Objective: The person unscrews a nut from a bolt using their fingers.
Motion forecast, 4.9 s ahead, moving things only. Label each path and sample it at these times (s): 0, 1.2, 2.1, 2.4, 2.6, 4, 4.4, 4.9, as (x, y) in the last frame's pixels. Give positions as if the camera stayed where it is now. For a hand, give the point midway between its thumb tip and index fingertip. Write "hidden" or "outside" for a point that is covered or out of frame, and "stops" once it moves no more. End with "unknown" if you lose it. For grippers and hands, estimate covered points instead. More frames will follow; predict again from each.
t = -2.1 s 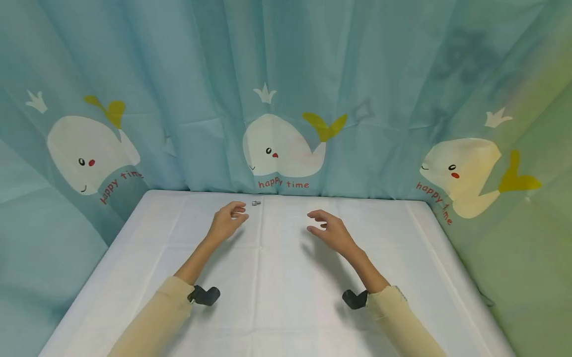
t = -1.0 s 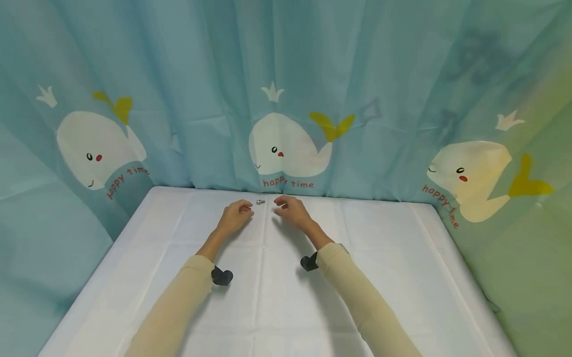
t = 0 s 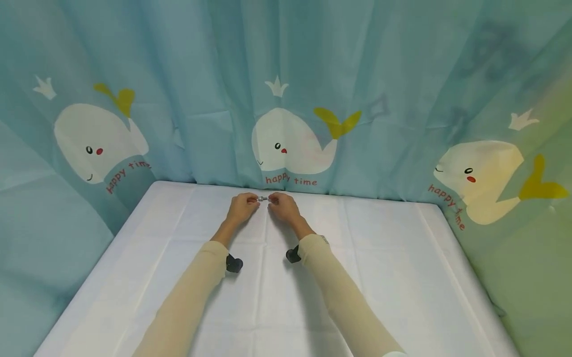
silver hex bolt: (262, 198) (263, 201) (262, 203) (268, 204) (272, 205) (310, 220) (317, 225) (316, 226)
small silver nut: (263, 198) (264, 201) (263, 203) (268, 204) (273, 205) (312, 220) (318, 225) (318, 226)
left hand: (258, 201) (259, 202) (260, 202) (267, 204) (271, 205) (310, 222) (315, 227) (316, 229)
right hand: (269, 201) (266, 203) (265, 203) (270, 205) (275, 205) (313, 222) (316, 226) (315, 228)

